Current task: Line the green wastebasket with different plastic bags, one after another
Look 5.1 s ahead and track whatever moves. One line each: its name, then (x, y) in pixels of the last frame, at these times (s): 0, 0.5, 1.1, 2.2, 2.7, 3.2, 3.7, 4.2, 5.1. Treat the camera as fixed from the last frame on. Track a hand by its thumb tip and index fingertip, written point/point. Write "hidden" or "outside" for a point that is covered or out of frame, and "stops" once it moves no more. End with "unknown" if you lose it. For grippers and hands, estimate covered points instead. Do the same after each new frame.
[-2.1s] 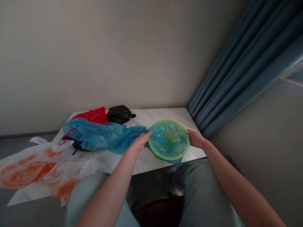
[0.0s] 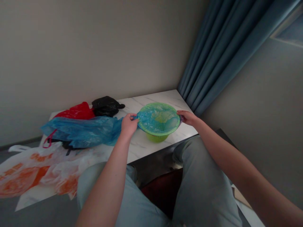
left hand: (137, 120)/(137, 116) (143, 122)/(142, 116) (138, 122)/(138, 123) (139, 125)/(138, 127) (140, 123)/(140, 125) (139, 121)/(138, 123) (141, 119)/(140, 115) (139, 123)/(139, 124) (135, 123)/(134, 125)

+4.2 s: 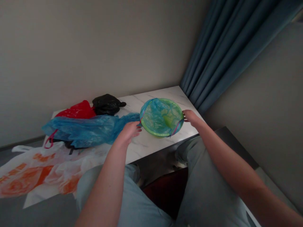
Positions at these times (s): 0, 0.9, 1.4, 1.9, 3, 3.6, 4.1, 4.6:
blue plastic bag with red drawstring: (161, 117) (157, 118) (158, 120) (159, 120) (156, 121) (159, 118) (159, 118) (158, 115)
left hand: (141, 122)/(141, 123) (136, 121)/(135, 124) (146, 124)/(146, 125) (141, 119)/(136, 117) (137, 123)/(134, 127) (139, 125)/(135, 130) (139, 115)/(136, 114) (128, 109)/(129, 110)
right hand: (182, 112)/(181, 113) (179, 114)/(180, 115) (174, 116)/(175, 117) (178, 113)/(177, 117) (176, 113)/(176, 112) (175, 106)/(175, 103) (176, 113)/(181, 110) (185, 111)/(186, 117)

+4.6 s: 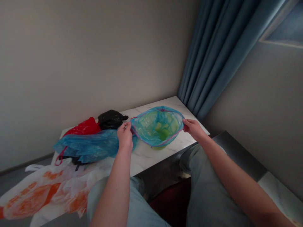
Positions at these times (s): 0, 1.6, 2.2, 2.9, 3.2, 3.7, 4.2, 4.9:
blue plastic bag with red drawstring: (158, 126) (161, 126) (160, 127) (161, 128) (161, 126) (165, 128) (164, 128) (160, 129)
left hand: (131, 123)/(132, 124) (130, 128)/(128, 128) (129, 124)/(125, 118) (129, 124)/(122, 120) (130, 128)/(121, 121) (142, 130)/(136, 126) (143, 135)/(141, 135) (139, 122)/(138, 122)
right hand: (182, 120)/(184, 126) (190, 115)/(192, 111) (189, 117)/(191, 111) (189, 112)/(190, 112) (195, 111)/(196, 111) (192, 111)/(196, 108) (199, 110)/(200, 111) (169, 110)/(169, 107)

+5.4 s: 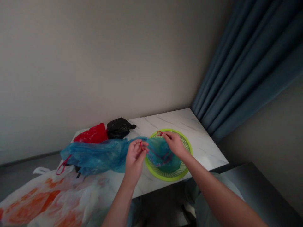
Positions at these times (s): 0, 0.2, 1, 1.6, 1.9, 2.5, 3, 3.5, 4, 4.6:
blue plastic bag with red drawstring: (163, 155) (166, 160) (166, 161) (167, 161) (167, 159) (168, 160) (167, 159) (167, 158) (167, 158) (167, 148)
left hand: (146, 150)/(142, 143) (155, 151)/(154, 148) (152, 144)/(151, 137) (155, 146)/(153, 150) (157, 146)/(154, 147) (157, 145)/(159, 144) (157, 143)/(158, 142) (158, 144)/(159, 142) (155, 142)/(155, 140) (136, 140)/(132, 138)
right hand: (162, 135)/(159, 138) (156, 135)/(152, 137) (151, 146)/(156, 153) (154, 142)/(158, 150) (155, 138)/(156, 140) (159, 141)/(161, 137) (157, 140)/(159, 137) (164, 141)/(160, 146) (158, 142)/(156, 144) (183, 128)/(181, 131)

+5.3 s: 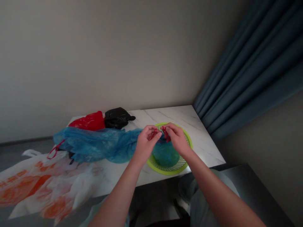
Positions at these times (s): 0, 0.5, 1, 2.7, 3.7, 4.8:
blue plastic bag with red drawstring: (165, 151) (166, 149) (133, 114) (124, 143) stops
white plastic bag with orange print: (72, 191) (72, 191) (72, 191) (80, 191) (131, 186) (181, 147)
left hand: (161, 133)/(157, 130) (162, 126)/(158, 124) outside (62, 204)/(66, 202) outside (154, 158)/(158, 156)
right hand: (166, 128)/(163, 132) (173, 127)/(172, 126) (185, 122)/(188, 120) (179, 125)/(182, 123) (176, 142)/(173, 144) unknown

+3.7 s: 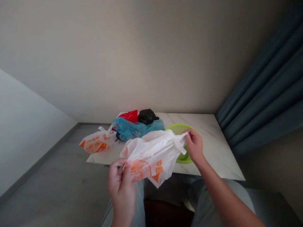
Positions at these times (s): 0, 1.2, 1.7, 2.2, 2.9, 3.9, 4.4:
white plastic bag with orange print: (151, 156) (189, 140) (189, 132) (192, 133) (184, 144) (184, 144) (178, 141)
left hand: (130, 166)/(128, 162) (168, 138)/(171, 137) (170, 139)/(175, 137) (174, 125)/(179, 122) (168, 151)/(173, 152) (172, 130)/(171, 128) (169, 128)/(169, 129)

